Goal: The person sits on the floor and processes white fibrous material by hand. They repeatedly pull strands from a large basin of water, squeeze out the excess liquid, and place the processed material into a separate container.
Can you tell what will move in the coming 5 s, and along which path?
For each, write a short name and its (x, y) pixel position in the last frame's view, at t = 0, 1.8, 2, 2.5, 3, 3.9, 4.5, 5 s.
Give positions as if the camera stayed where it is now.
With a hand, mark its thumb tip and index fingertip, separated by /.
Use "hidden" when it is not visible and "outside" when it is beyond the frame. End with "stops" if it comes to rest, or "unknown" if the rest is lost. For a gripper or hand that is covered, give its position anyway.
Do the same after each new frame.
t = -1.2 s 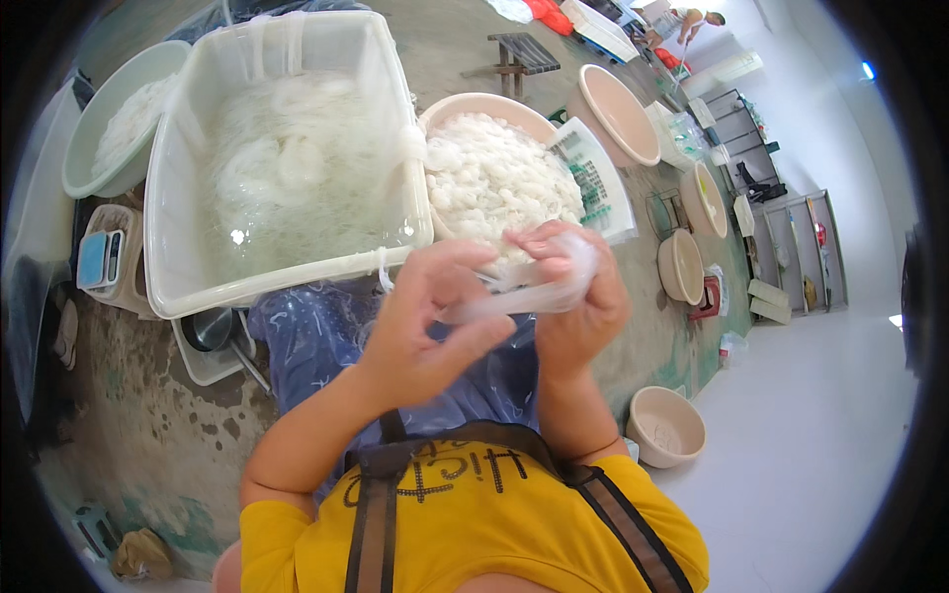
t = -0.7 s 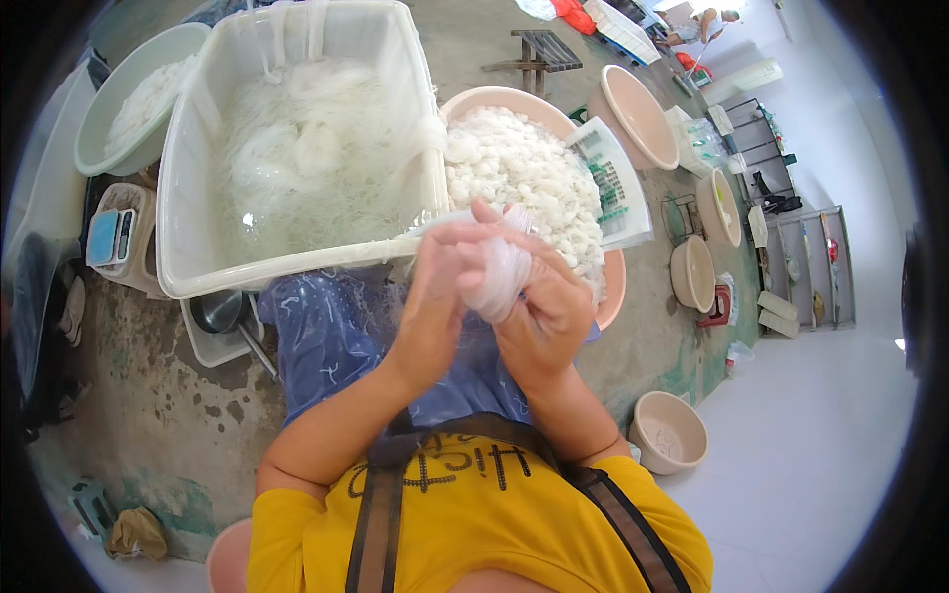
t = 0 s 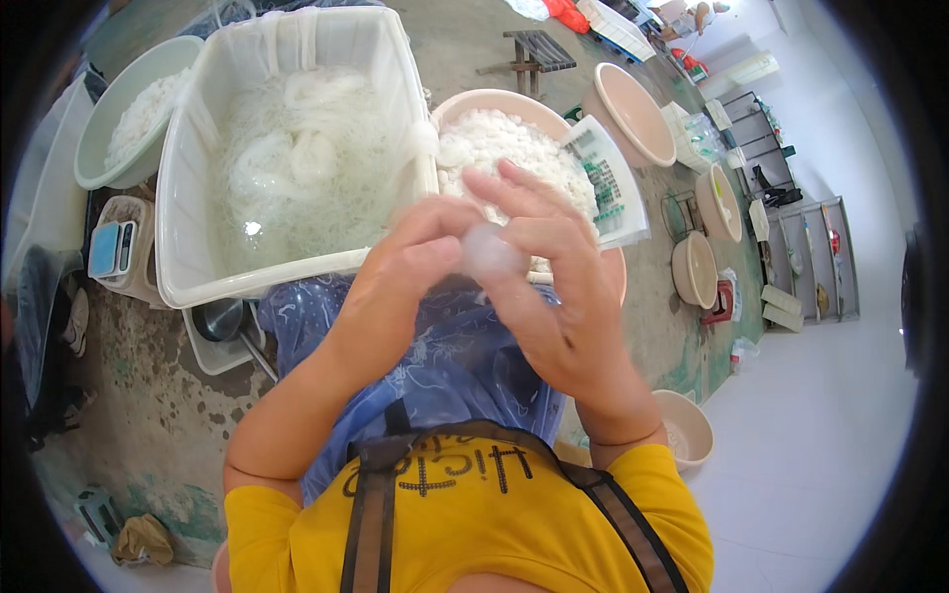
thin wisp of white strands: hidden (312, 207) (222, 225) hidden hidden hidden hidden hidden
long bunch of white strands: hidden hidden hidden hidden hidden (435, 88) (407, 259) (411, 254)
left hand: (458, 248)/(484, 243) (279, 110)/(290, 98) (117, 160)/(126, 150) (225, 249)/(219, 250) (222, 248)/(214, 247) (224, 230)/(216, 235) (223, 230)/(216, 239) (323, 191)/(337, 177)
right hand: (509, 266)/(501, 240) (421, 159)/(411, 142) (399, 240)/(405, 232) (364, 238)/(351, 218) (399, 264)/(391, 263) outside (402, 284)/(424, 262) (446, 223)/(441, 216)

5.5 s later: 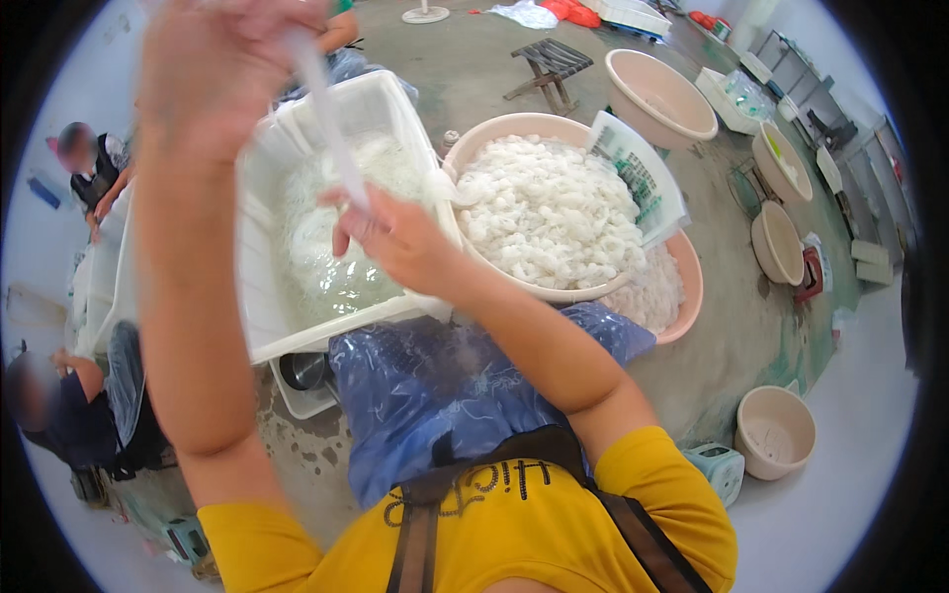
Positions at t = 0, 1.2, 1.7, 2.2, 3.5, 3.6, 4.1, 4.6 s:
long bunch of white strands: (341, 156) (420, 266) (450, 283) (454, 285) (489, 262) (416, 291) (426, 272) (388, 204)
left hand: outside (356, 251)/(381, 243) (476, 346)/(471, 322) (464, 272)/(481, 263) (462, 278)/(464, 270) (403, 227)/(415, 216) (408, 195)/(418, 192) (316, 58)/(342, 53)
right hand: (347, 221)/(330, 202) (408, 267)/(405, 259) (464, 266)/(473, 261) (463, 269)/(463, 263) (548, 174)/(528, 170) (522, 192)/(528, 182) (474, 262)/(478, 257) (396, 246)/(398, 219)

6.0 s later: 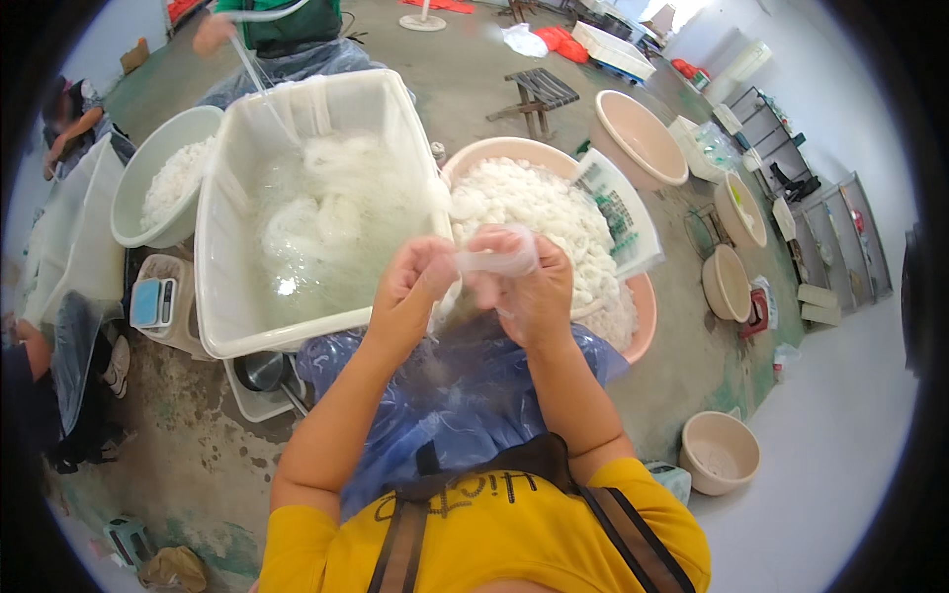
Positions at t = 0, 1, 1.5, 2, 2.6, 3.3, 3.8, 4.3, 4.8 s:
long bunch of white strands: (497, 258) (473, 279) (500, 287) (430, 306) (421, 302) (450, 183) (424, 241) (438, 146) (414, 221)
left hand: (445, 265)/(450, 246) (441, 264)/(467, 254) (459, 303)/(467, 286) (318, 120)/(312, 118) (365, 228)/(368, 214) (367, 231)/(380, 221) (363, 200)/(364, 182) outside (394, 111)/(431, 131)
right hand: (508, 247)/(483, 253) (479, 286)/(488, 277) (563, 210)/(548, 204) (537, 348)/(530, 346) (445, 290)/(448, 287) outside (426, 120)/(404, 143) (395, 146)/(384, 125) (425, 218)/(418, 179)

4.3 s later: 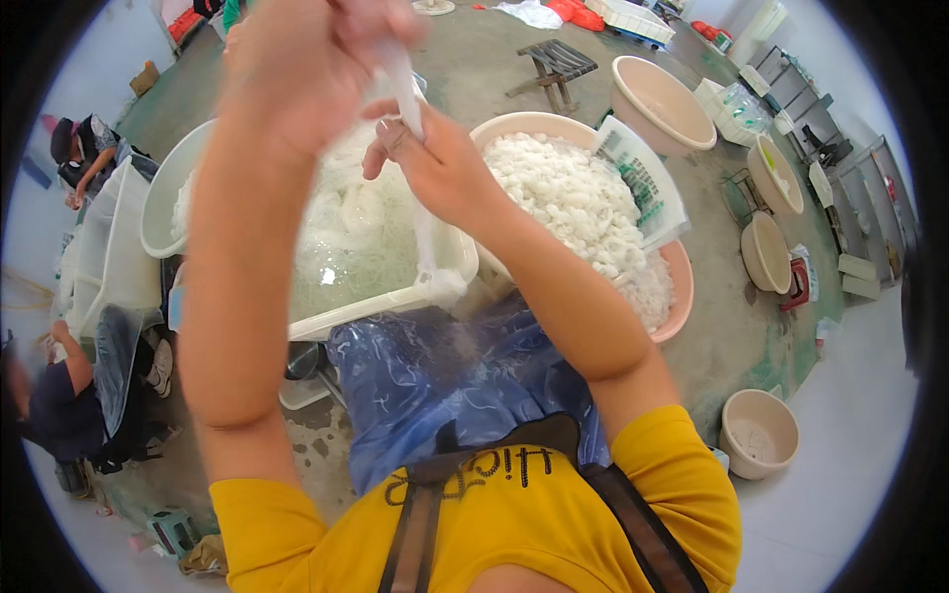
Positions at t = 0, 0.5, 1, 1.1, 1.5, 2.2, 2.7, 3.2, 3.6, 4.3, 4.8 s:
long bunch of white strands: (412, 133) (407, 208) (459, 237) (476, 240) (471, 268) (464, 241) (509, 262) (384, 209) (435, 220) (392, 220) (444, 256)
left hand: outside (364, 106)/(404, 120) (443, 250)/(421, 226) (474, 260)/(460, 235) (403, 240)/(408, 220) (455, 255)/(466, 238) (482, 278)/(482, 274) unknown
right hand: (377, 138)/(369, 118) (421, 203)/(416, 164) (465, 229)/(472, 227) (479, 225)/(480, 220) (455, 275)/(459, 256) (475, 261)/(481, 250) (570, 173)/(542, 167) (453, 289)/(459, 285) (452, 200)/(446, 186) (409, 231)/(411, 185) (440, 237)/(450, 234)

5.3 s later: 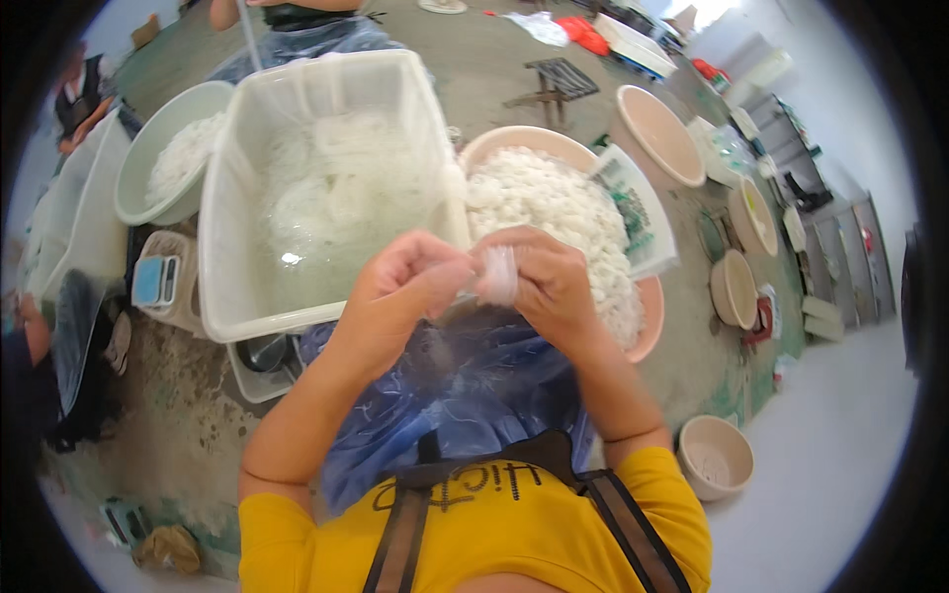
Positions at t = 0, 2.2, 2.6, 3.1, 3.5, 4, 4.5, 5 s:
long bunch of white strands: (495, 274) (458, 224) (368, 217) (443, 224) (511, 258) (504, 273) (472, 267) (548, 263)
left hand: (459, 267)/(461, 272) (447, 115)/(482, 117) outside (393, 194)/(409, 190) (470, 281)/(463, 241) (455, 287)/(472, 277) (456, 265)/(476, 267) (496, 300)/(509, 286)
right hand: (490, 271)/(481, 264) (478, 166)/(461, 140) (416, 273)/(411, 233) (434, 228)/(434, 216) (506, 240)/(497, 239) (475, 289)/(475, 272) (487, 280)/(495, 273) (602, 198)/(581, 191)

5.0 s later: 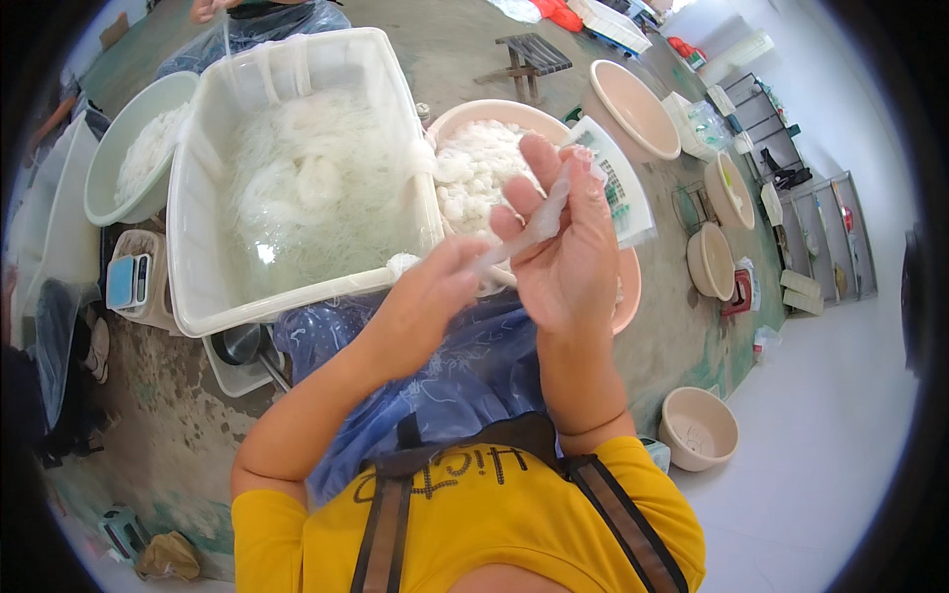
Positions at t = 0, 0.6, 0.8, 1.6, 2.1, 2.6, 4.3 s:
long bunch of white strands: (526, 233) (359, 161) (363, 223) (356, 214) (424, 231) (491, 243) (329, 170)
left hand: (473, 272)/(486, 258) outside (366, 45)/(392, 45) (327, 56)/(364, 68) (374, 228)/(387, 225) (432, 249)/(442, 247) unknown
right hand: (583, 165)/(561, 158) (418, 269)/(425, 267) (420, 249)/(426, 242) (378, 229)/(376, 180) (427, 213)/(430, 204) (483, 231)/(473, 230) (391, 278)/(397, 276)

